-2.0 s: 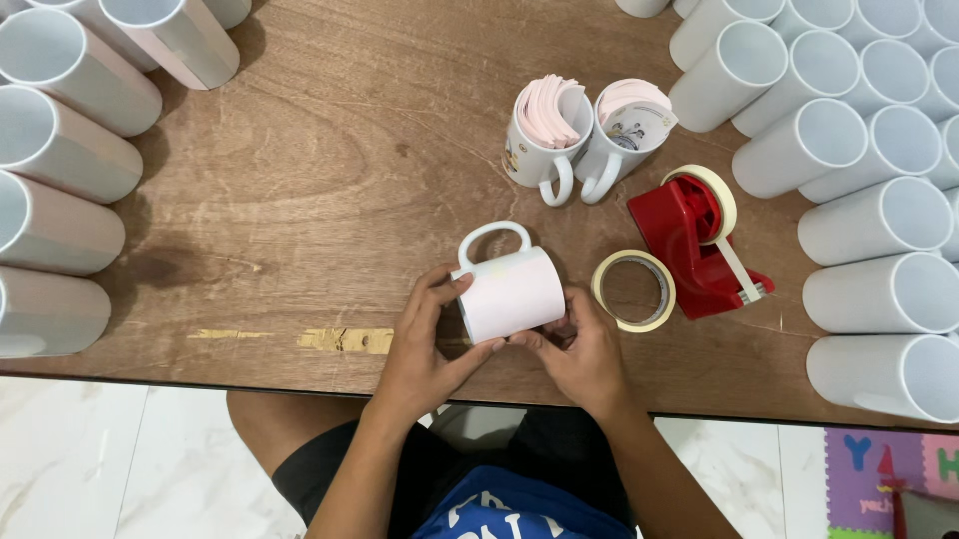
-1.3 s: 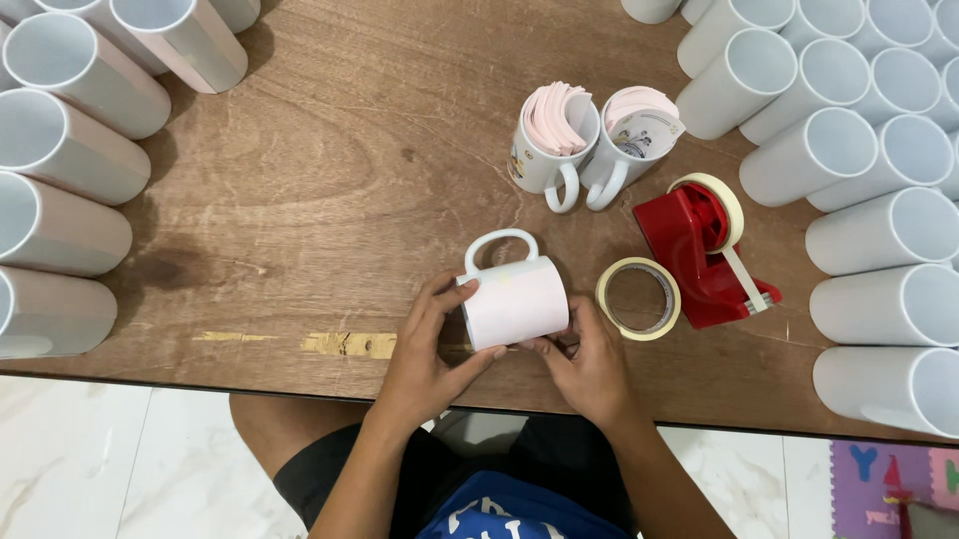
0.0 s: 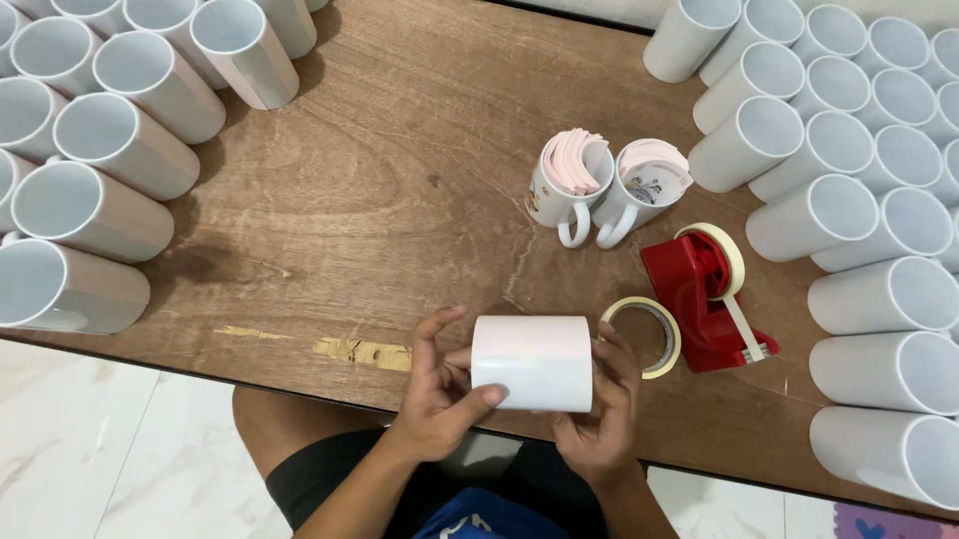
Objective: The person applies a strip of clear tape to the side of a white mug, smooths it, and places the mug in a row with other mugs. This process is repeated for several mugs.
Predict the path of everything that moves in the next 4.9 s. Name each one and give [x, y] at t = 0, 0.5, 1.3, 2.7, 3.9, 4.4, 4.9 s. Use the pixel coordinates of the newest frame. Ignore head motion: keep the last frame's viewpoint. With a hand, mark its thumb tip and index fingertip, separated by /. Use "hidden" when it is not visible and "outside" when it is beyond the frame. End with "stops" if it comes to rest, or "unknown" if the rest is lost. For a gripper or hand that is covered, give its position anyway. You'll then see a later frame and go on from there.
white ceramic mug: [530, 362] [522, 337] [530, 362] stops
pale pink transfer paper: hidden hidden [668, 174] [521, 353] [535, 357] stops
left hand: [501, 393]/[465, 317] [508, 363]/[476, 300] [518, 378]/[487, 318] [512, 373]/[495, 328] [531, 396]/[505, 328] [527, 394]/[503, 335] [528, 395]/[499, 337]
right hand: [545, 407]/[587, 363] [619, 346]/[632, 299] [697, 163]/[713, 149] [535, 375]/[531, 366] [549, 386]/[550, 323] stops

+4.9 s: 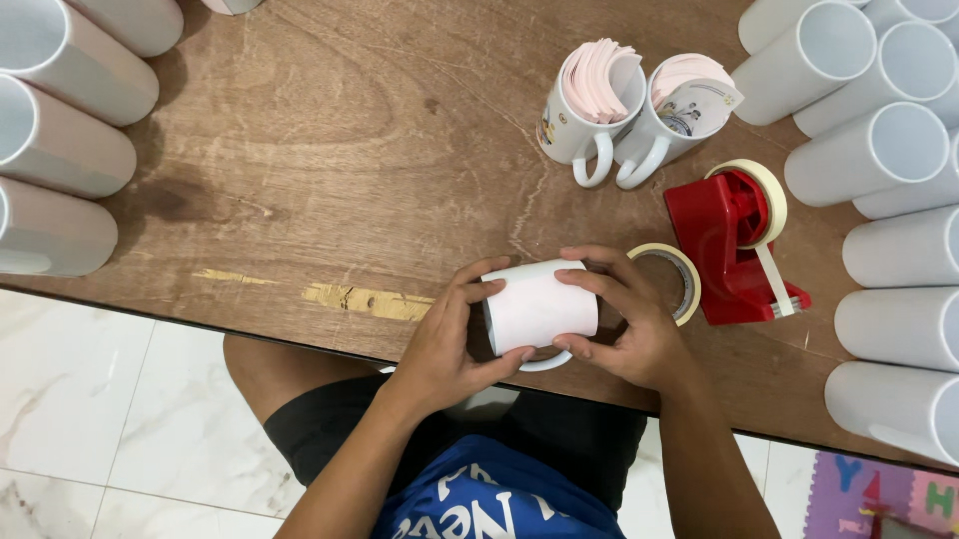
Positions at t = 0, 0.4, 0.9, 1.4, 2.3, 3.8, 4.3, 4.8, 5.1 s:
short strip of tape: hidden hidden hidden hidden hidden hidden hidden [791, 283] [793, 302]
right hand: [556, 344]/[558, 280] [556, 343]/[558, 278] [555, 345]/[556, 279] [555, 345]/[559, 279] [612, 298]/[612, 265] [575, 327]/[577, 283] [805, 302]/[811, 277] [803, 292]/[796, 299] [803, 313]/[803, 300]

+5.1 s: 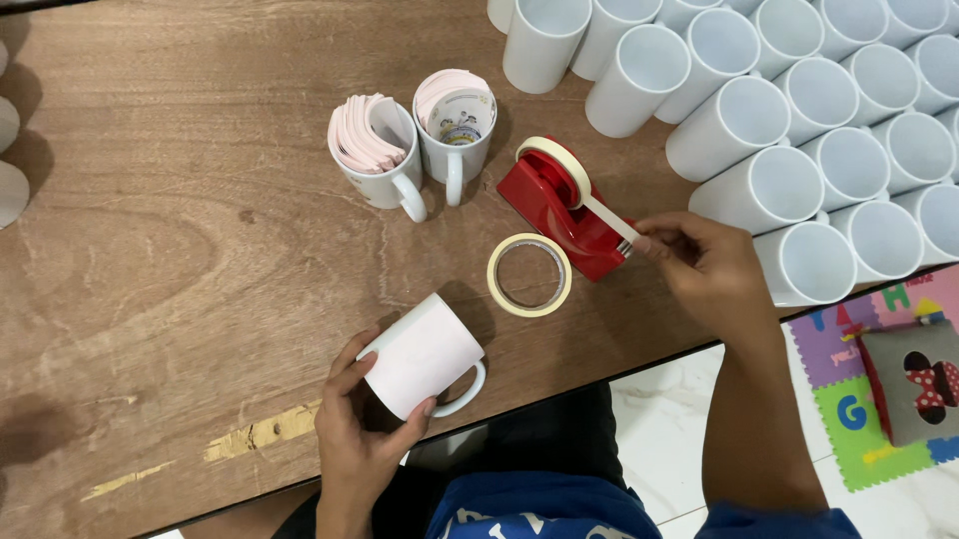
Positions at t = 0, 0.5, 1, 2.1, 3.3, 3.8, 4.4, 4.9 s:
white ceramic mug: [423, 356] [417, 361] [407, 364] [400, 365] [395, 368] [405, 361] stops
pale pink transfer paper: [426, 359] [421, 364] [410, 367] [405, 368] [400, 368] [409, 365] stops
short strip of tape: [628, 235] [644, 255] [525, 309] hidden hidden hidden hidden hidden
short strip of tape: hidden hidden hidden hidden hidden hidden [622, 225] [637, 257]
left hand: [432, 403]/[375, 357] [428, 406]/[370, 365] [423, 409]/[361, 369] [402, 415]/[353, 364] [415, 414]/[359, 373] [423, 411]/[360, 367] stops
right hand: [637, 241]/[635, 229] [646, 258]/[677, 247] [533, 309]/[536, 301] [393, 339]/[382, 284] [481, 336]/[468, 296] [627, 235]/[611, 227] [630, 228]/[630, 229] [647, 262]/[673, 223]

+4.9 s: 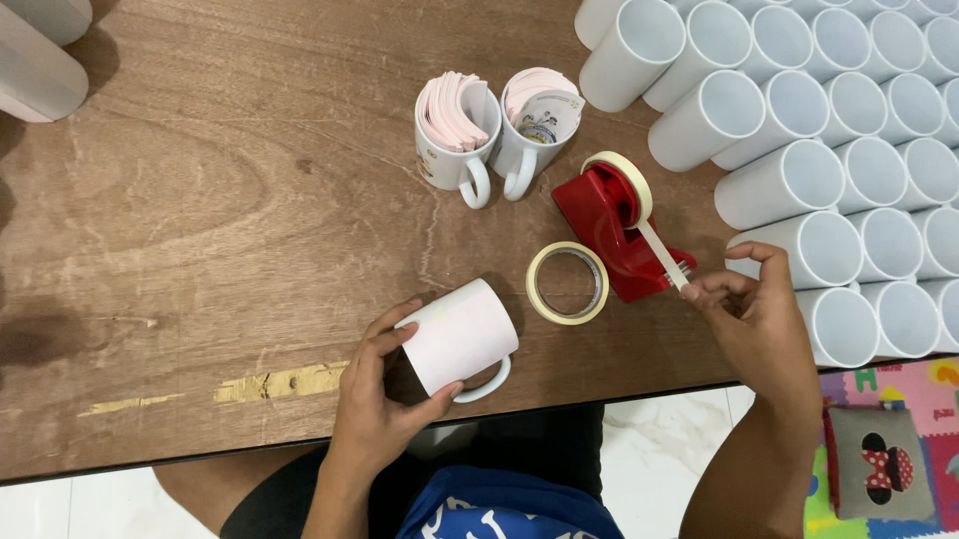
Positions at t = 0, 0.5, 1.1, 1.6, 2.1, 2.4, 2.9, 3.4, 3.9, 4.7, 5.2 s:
white ceramic mug: [457, 337] [452, 337] [426, 341] [422, 344] [421, 343] [439, 337] [441, 342] [437, 343] [441, 367] [284, 328] [8, 277]
pale pink transfer paper: [460, 340] [459, 337] [448, 335] [447, 337] [446, 337] [457, 333] [456, 335] [453, 335] [480, 387] hidden hidden
short strip of tape: [685, 286] [666, 299] [476, 369] [476, 367] hidden hidden hidden hidden hidden hidden hidden
left hand: [460, 387]/[415, 332] [458, 384]/[413, 330] [448, 377]/[399, 322] [452, 386]/[404, 334] [449, 382]/[403, 326] [451, 384]/[406, 330] [455, 380]/[397, 324] [443, 388]/[392, 334] [429, 383]/[458, 371] [318, 355]/[258, 346] [131, 305]/[82, 278]
right hand: [694, 292]/[728, 260] [671, 304]/[700, 284] [478, 372]/[522, 383] [478, 364]/[527, 362] [482, 356]/[526, 351] [476, 363]/[526, 369] [474, 363]/[531, 382] [476, 370]/[536, 392] [499, 372]/[520, 290] [359, 350]/[361, 280] [154, 280]/[152, 218]

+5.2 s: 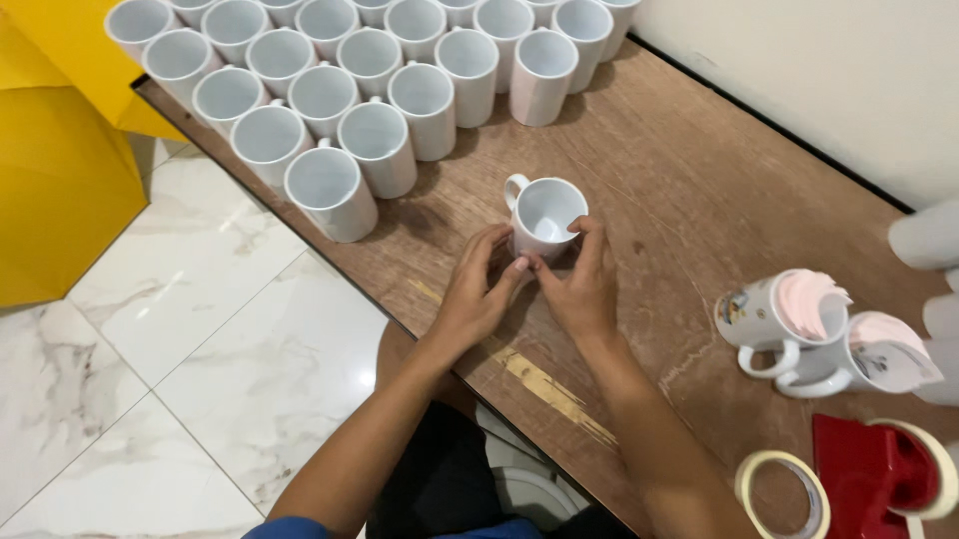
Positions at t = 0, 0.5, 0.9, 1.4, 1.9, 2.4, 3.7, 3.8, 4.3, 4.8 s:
white ceramic mug: [547, 219] [519, 152] [518, 151] [516, 146] [514, 136] [507, 112] stops
left hand: [528, 262]/[512, 227] [505, 188]/[482, 152] [502, 193]/[481, 156] [495, 186]/[482, 156] [492, 189]/[486, 155] [486, 207]/[486, 144] [573, 259]/[578, 242] [629, 292]/[635, 274] outside outside
right hand: [533, 255]/[577, 226] [490, 182]/[536, 155] [491, 183]/[533, 152] [495, 185]/[531, 149] [489, 176]/[526, 144] [482, 149]/[516, 119] [579, 262]/[641, 212] [623, 299]/[700, 247] outside outside

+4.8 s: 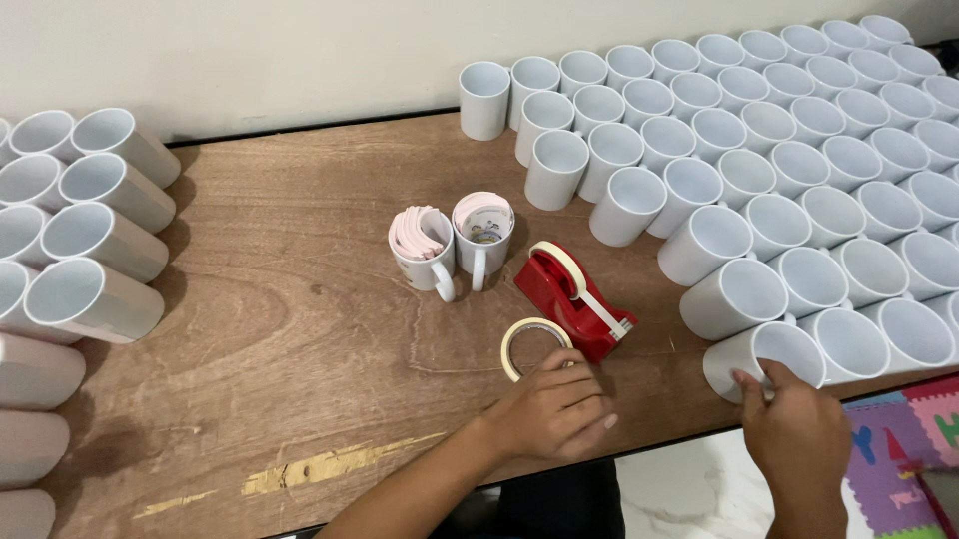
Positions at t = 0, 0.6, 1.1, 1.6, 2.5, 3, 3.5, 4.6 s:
white ceramic mug: [764, 361] [637, 421] [409, 423] [415, 419] [416, 413] [416, 413] [413, 411] [410, 407]
pale pink transfer paper: hidden hidden hidden hidden hidden [426, 219] [424, 233] [422, 411]
left hand: [617, 413]/[600, 413] [505, 451]/[511, 365] [420, 427]/[375, 419] [422, 442]/[391, 405] [428, 439]/[384, 398] [428, 441]/[383, 397] [413, 436]/[375, 396] [407, 437]/[376, 401]
right hand: [741, 377]/[760, 367] [682, 448]/[693, 409] [479, 471]/[455, 383] [442, 448]/[438, 356] [429, 247]/[415, 216] [422, 244]/[430, 218] [436, 228]/[461, 190] [441, 442]/[418, 392]

